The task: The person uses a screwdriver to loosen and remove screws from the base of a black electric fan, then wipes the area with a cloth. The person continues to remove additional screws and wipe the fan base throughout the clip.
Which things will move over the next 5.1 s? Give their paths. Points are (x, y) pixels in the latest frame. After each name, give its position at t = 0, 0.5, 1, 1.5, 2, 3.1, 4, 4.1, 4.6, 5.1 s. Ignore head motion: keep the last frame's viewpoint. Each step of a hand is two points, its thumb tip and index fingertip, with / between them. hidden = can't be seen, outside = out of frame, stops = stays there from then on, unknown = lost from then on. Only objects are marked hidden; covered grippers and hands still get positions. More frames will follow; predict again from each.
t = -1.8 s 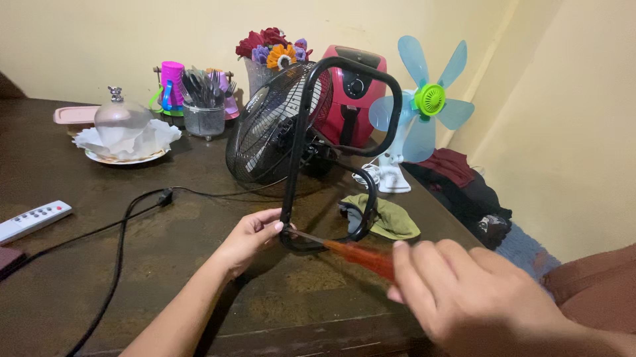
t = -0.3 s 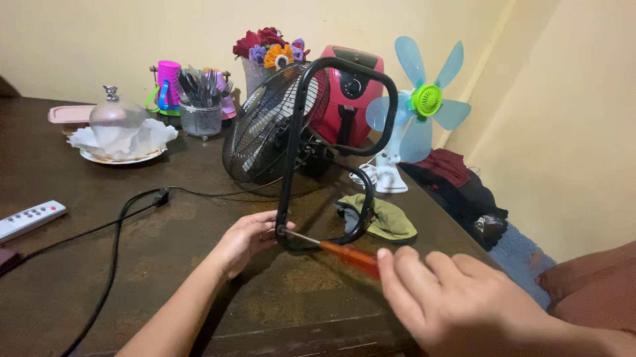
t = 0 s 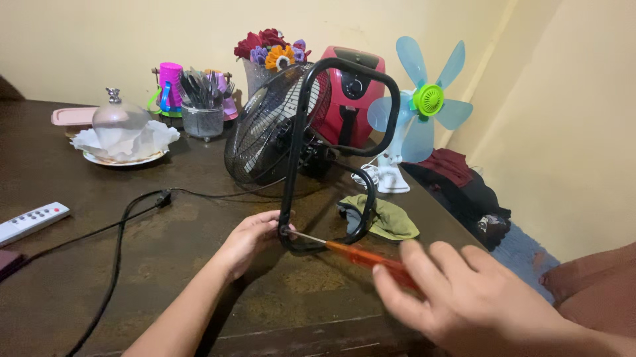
orange-handled screwdriver: (356, 256) (353, 261) (333, 264) (356, 274) (355, 280) (372, 249) (367, 241) (369, 236) (373, 245) (375, 250)
left hand: (275, 221)/(290, 213) (272, 207)/(295, 215) (253, 193)/(278, 221) (267, 191)/(326, 230) (256, 190)/(315, 229) (259, 197)/(294, 216) (281, 209)/(297, 204) (287, 215)/(303, 203) (296, 218)/(310, 217) (296, 214)/(307, 222)
right hand: (425, 298)/(392, 265) (437, 307)/(395, 260) (385, 300)/(367, 278) (426, 286)/(376, 261) (445, 306)/(393, 278) (426, 284)/(411, 235) (451, 285)/(410, 238) (455, 272)/(415, 227) (462, 285)/(412, 235) (441, 285)/(400, 255)

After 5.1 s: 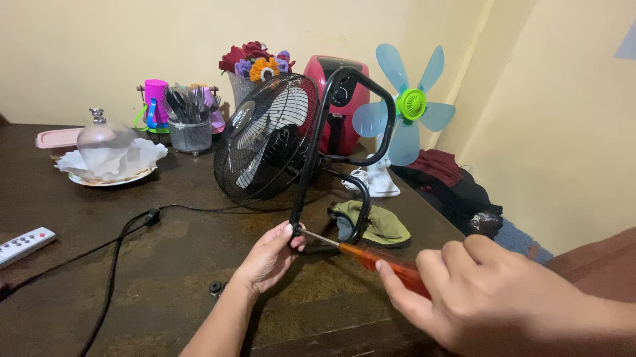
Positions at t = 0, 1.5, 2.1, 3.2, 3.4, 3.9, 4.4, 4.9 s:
orange-handled screwdriver: (368, 258) (370, 255) (367, 266) (371, 254) (381, 249) (380, 284) (345, 277) (340, 277)
left hand: (290, 224)/(302, 230) (291, 221)/(301, 233) (291, 218)/(293, 236) (287, 221)/(295, 233) (285, 217)/(293, 233) (286, 222)/(293, 234) (285, 238)/(286, 229) (261, 227)/(262, 231)
right hand: (435, 290)/(393, 262) (456, 304)/(398, 250) (412, 314)/(394, 267) (412, 283)/(414, 254) (425, 272)/(423, 246) (419, 291)/(404, 274) (371, 292)/(365, 271) (345, 275)/(347, 247)

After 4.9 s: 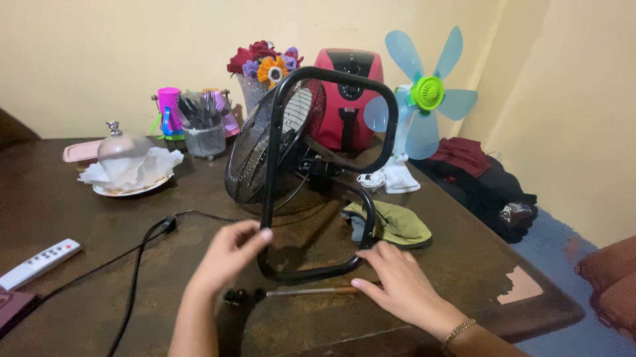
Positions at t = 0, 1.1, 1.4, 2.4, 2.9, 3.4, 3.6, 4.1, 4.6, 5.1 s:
green and gray cloth: (390, 224) (390, 224) (390, 224) (385, 222) (389, 210) (363, 215) (357, 221) (354, 217) (364, 212) (359, 220)
round black rubber foot: (259, 295) (260, 300) (239, 266) (255, 263) (343, 222) (338, 221) (340, 224) hidden hidden hidden
left hand: (268, 236)/(270, 240) (228, 250)/(229, 250) (235, 260)/(245, 247) (244, 265)/(259, 252) (336, 223)/(345, 213) (330, 219)/(339, 216) (333, 222)/(337, 222) (333, 220)/(335, 218) (331, 216)/(339, 214) (340, 224)/(342, 216)
right hand: (356, 282)/(358, 252) (256, 305)/(259, 293) (238, 275)/(239, 257) (403, 218)/(431, 204) (412, 200)/(405, 198) (359, 227)/(353, 215) (345, 224)/(345, 213) (340, 220)/(344, 214) (346, 218)/(350, 211) (347, 220)/(350, 212)

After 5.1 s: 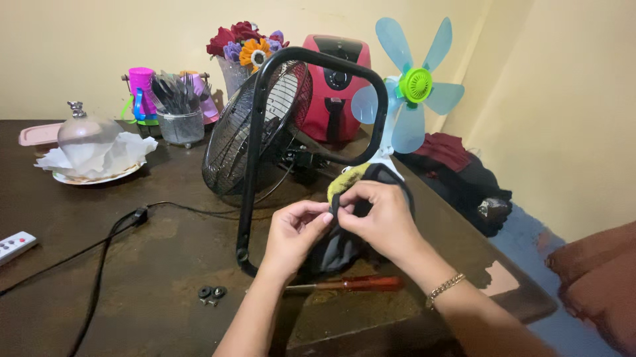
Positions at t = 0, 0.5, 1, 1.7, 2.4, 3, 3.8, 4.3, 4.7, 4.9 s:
green and gray cloth: (353, 213) (352, 253) (352, 255) (394, 232) (343, 257) (384, 256) (406, 229) stops
round black rubber foot: hidden hidden (336, 211) (320, 203) (321, 205) (323, 207) (264, 199) (174, 206) (200, 212) (205, 206)
left hand: (330, 216)/(333, 208) (324, 215)/(329, 212) (332, 219)/(331, 209) (312, 207)/(319, 193) (323, 216)/(328, 209) (316, 210)/(324, 198) (249, 208)/(252, 192) (163, 212)/(170, 195) (189, 215)/(198, 204) (195, 207)/(204, 196)
right hand: (339, 212)/(342, 204) (336, 218)/(335, 206) (343, 215)/(347, 216) (411, 175)/(410, 171) (336, 224)/(338, 213) (387, 206)/(391, 189) (297, 229)/(304, 209) (222, 316)/(221, 302) (220, 305)/(227, 306) (218, 293)/(224, 293)

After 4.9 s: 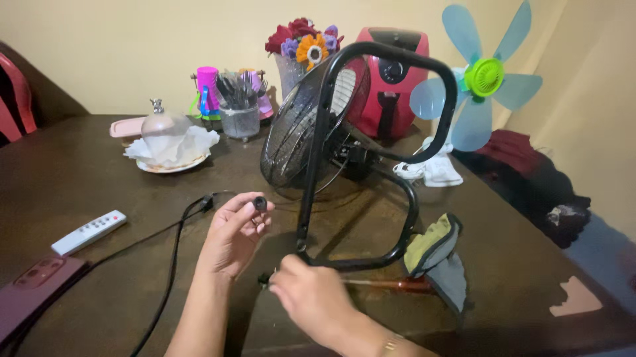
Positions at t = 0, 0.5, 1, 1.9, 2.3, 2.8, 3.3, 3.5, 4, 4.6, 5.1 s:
orange-handled screwdriver: (386, 285) (386, 285) (386, 285) (386, 285) (386, 285) (386, 285) (386, 285) (386, 285) (386, 285) (386, 285) (452, 304)
round black rubber foot: (259, 204) (307, 167) (328, 180) (391, 205) (394, 227) (397, 246) stops
small silver screw: hidden (341, 165) (336, 181) (398, 208) (402, 228) (405, 246) (402, 250) (402, 249) (402, 249) (401, 247) hidden
left hand: (251, 205)/(258, 195) (297, 169)/(301, 155) (321, 184)/(325, 175) (382, 200)/(373, 189) (383, 237)/(384, 230) (388, 247)/(399, 238) (391, 255)/(391, 226) (404, 256)/(400, 235) (402, 255)/(402, 237) stops
right hand: (272, 288)/(277, 288) (353, 173)/(347, 166) (344, 188)/(342, 179) (410, 213)/(407, 204) (430, 248)/(432, 242) (411, 251)/(410, 244) (405, 248)/(404, 245) (405, 247)/(406, 246) (408, 247)/(408, 247) (407, 250)/(409, 248) (490, 322)/(491, 299)

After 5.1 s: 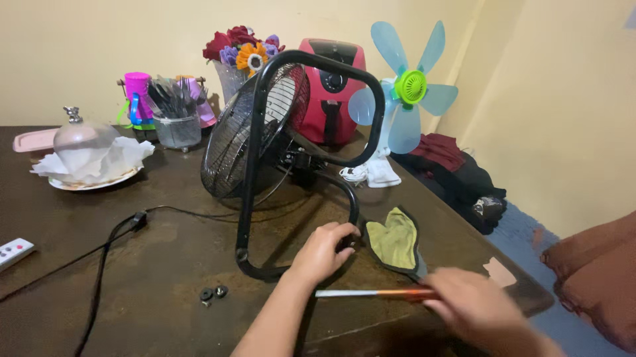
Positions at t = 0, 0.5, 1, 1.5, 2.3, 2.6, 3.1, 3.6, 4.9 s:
orange-handled screwdriver: (397, 294) (443, 292) (435, 289) (435, 288) (432, 292) (433, 291) (433, 290) (432, 289) (424, 291)
right hand: (430, 307)/(430, 286) (479, 317)/(466, 287) (466, 315)/(456, 281) (466, 315)/(456, 279) (464, 319)/(456, 286) (464, 319)/(455, 285) (464, 320)/(456, 287) (464, 319)/(455, 283) (461, 328)/(457, 297)

